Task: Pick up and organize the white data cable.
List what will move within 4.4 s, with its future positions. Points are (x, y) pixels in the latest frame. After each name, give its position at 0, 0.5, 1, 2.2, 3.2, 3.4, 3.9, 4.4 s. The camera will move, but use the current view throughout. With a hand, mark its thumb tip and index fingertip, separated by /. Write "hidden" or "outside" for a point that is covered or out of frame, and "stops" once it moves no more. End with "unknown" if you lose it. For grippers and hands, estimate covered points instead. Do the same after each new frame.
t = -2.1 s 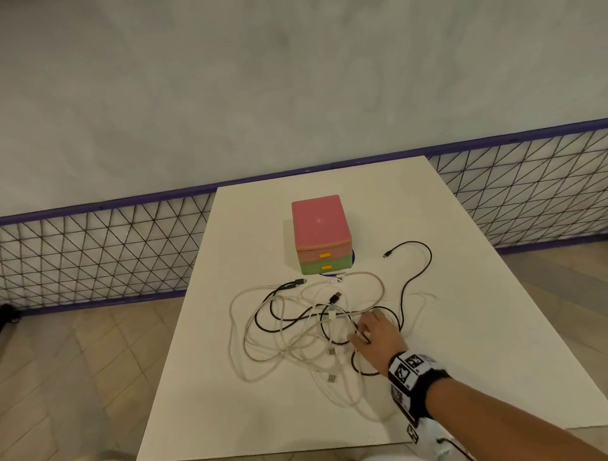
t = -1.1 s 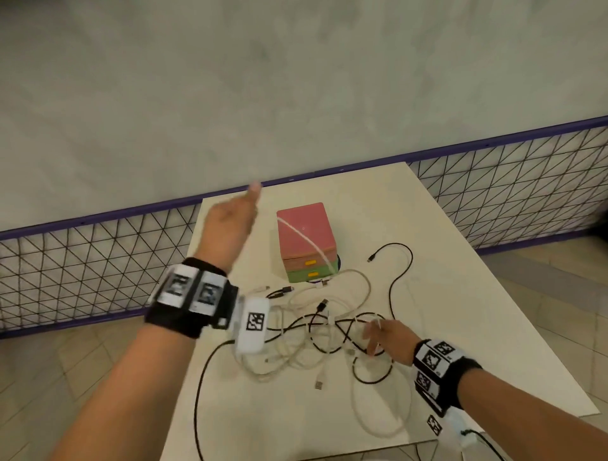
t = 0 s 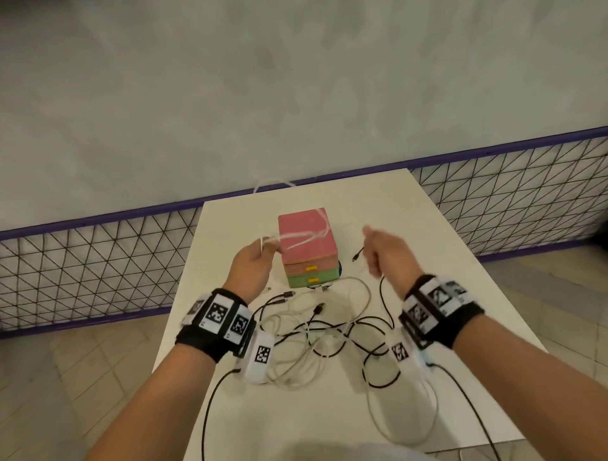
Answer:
white data cables: (313, 314) (317, 327) (310, 326) (308, 329) (334, 317) (325, 276) (270, 217) (284, 237)
left hand: (271, 237)/(285, 253) (270, 270)/(267, 275) (238, 248)/(243, 250) (268, 266)/(273, 271) (271, 214)/(272, 234) (294, 233)/(295, 249) (316, 223)/(318, 240) (317, 242)/(314, 257)
right hand: (363, 238)/(361, 257) (380, 271)/(385, 245) (394, 366)/(402, 357) (371, 306)/(376, 300) (354, 321)/(364, 346) (348, 235)/(357, 267) (294, 324)/(281, 312) (322, 264)/(318, 226)

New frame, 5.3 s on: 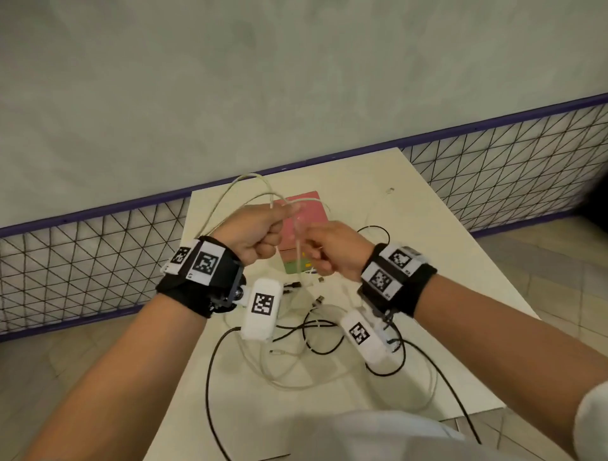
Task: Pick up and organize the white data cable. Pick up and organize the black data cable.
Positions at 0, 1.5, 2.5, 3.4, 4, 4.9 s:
white data cables: (275, 202) (313, 249) (302, 246) (306, 242) (331, 272) (315, 240)
black data cables: (328, 331) (328, 331) (328, 331) (303, 332) (333, 228) (339, 240)
left hand: (299, 202)/(298, 208) (257, 267)/(255, 277) (250, 225)/(236, 245) (261, 229)/(262, 254) (296, 246)/(293, 270) (277, 240)/(278, 251)
right hand: (298, 233)/(295, 243) (423, 218)/(412, 214) (359, 251)/(350, 245) (286, 283)/(285, 290) (376, 196)/(377, 204) (297, 307)/(290, 315)

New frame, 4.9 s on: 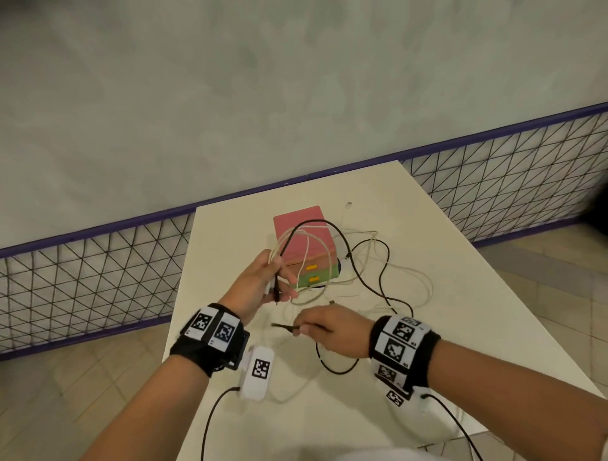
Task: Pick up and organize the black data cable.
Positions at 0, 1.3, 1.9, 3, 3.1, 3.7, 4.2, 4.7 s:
white data cables: (318, 257) (306, 263) (322, 267) (319, 270) (318, 270) (305, 286) (306, 227) (307, 177)
black data cables: (342, 257) (330, 277) (339, 275) (329, 284) (328, 284) (349, 325) (306, 230) (307, 174)
left hand: (280, 257)/(282, 268) (257, 242)/(261, 259) (280, 271)/(282, 291) (296, 296)/(290, 313) (296, 298)/(293, 316) (310, 303)/(304, 312) (229, 221)/(221, 242) (231, 235)/(224, 261)
right hand: (302, 324)/(295, 332) (296, 371)/(284, 363) (286, 315)/(283, 308) (301, 314)/(307, 304) (308, 317)/(313, 307) (324, 299)/(294, 261) (343, 262)/(360, 279) (366, 194)/(367, 215)

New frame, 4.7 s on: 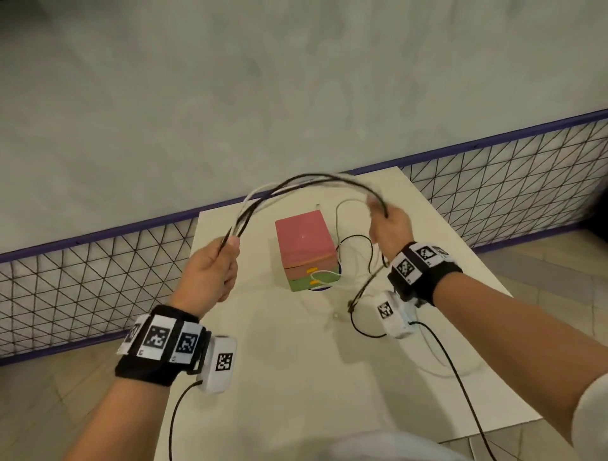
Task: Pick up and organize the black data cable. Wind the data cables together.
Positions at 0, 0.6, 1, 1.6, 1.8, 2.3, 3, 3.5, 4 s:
white data cables: (309, 181) (295, 273) (307, 272) (300, 254) (299, 262) (293, 266) (315, 253) (292, 275) (319, 263)
black data cables: (309, 178) (295, 272) (308, 272) (300, 259) (299, 269) (293, 269) (318, 261) (290, 284) (316, 268)
left hand: (235, 236)/(228, 261) (300, 272)/(278, 291) (297, 279)/(280, 302) (257, 252)/(242, 282) (258, 283)/(243, 309) (298, 224)/(315, 264) (288, 258)/(269, 287) (298, 248)/(304, 290) (309, 243)/(293, 275)
right hand: (365, 198)/(366, 218) (296, 259)/(323, 288) (302, 257)/(308, 256) (335, 237)/(335, 252) (327, 237)/(332, 219) (292, 240)/(287, 226) (349, 225)/(358, 215) (307, 237)/(298, 233) (322, 262)/(331, 284)

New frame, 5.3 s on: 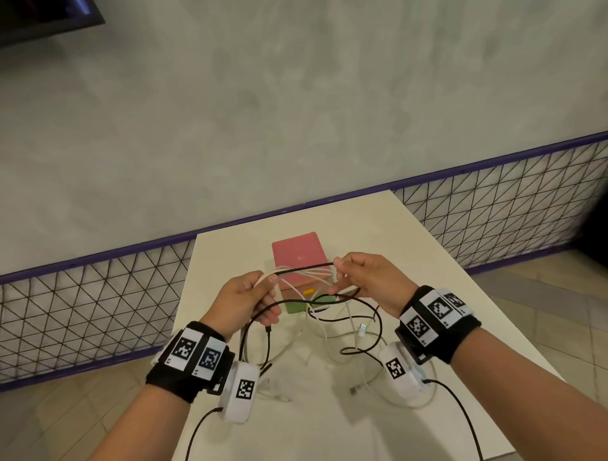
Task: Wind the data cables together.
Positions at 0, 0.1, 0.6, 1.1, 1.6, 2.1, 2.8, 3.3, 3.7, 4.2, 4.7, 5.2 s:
black data cables: (309, 299) (309, 303) (311, 312) (322, 310) (314, 286) (325, 293) (322, 290) (325, 282) (311, 277) (291, 309) (308, 326) (315, 286)
left hand: (275, 276)/(273, 295) (272, 274)/(271, 289) (260, 263)/(252, 283) (279, 270)/(278, 287) (249, 251)/(243, 270) (283, 254)/(276, 275) (264, 262)/(256, 281) (285, 252)/(282, 272) (271, 240)/(274, 260) (289, 256)/(294, 275) (302, 261)/(297, 289) (296, 283)/(281, 312)
right hand: (334, 260)/(338, 278) (334, 267)/(336, 280) (337, 334)/(355, 331) (292, 345)/(285, 352) (384, 281)/(408, 302) (315, 258)/(312, 259) (420, 265)/(426, 265) (275, 347)/(280, 329) (300, 342)/(298, 336) (303, 292)/(288, 254) (295, 287)/(298, 290) (321, 261)/(347, 269)

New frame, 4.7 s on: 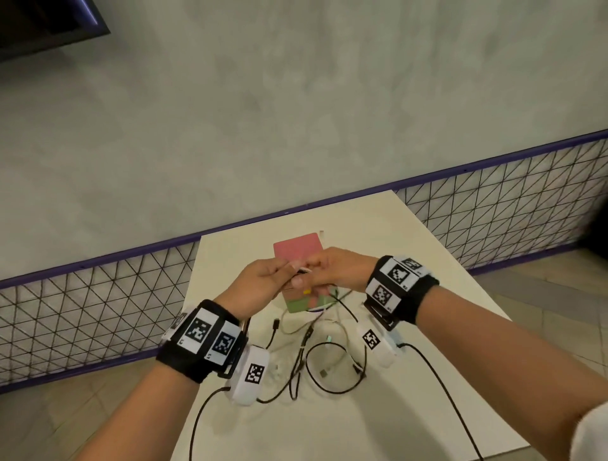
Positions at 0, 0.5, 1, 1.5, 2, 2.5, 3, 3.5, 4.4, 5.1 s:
white data cables: (302, 276) (308, 282) (294, 288) (326, 266) (339, 266) (328, 299) (321, 252) (342, 271) (308, 253) (299, 245)
black data cables: (304, 323) (311, 285) (299, 298) (330, 268) (342, 270) (331, 303) (321, 257) (342, 273) (309, 260) (300, 251)
left hand: (298, 260)/(293, 287) (293, 282)/(278, 309) (296, 248)/(305, 294) (312, 276)/(297, 300) (318, 278)/(281, 300) (301, 330)/(283, 355) (313, 237)/(299, 264) (336, 269)/(320, 290) (266, 201)/(250, 226) (216, 190)/(207, 217)
right hand: (291, 286)/(295, 288) (317, 260)/(342, 267) (290, 271)/(318, 288) (323, 230)/(350, 260) (354, 234)/(368, 247) (358, 247)/(356, 241) (326, 238)/(333, 260) (347, 251)/(356, 254) (367, 290)/(388, 310) (387, 288)/(390, 312)

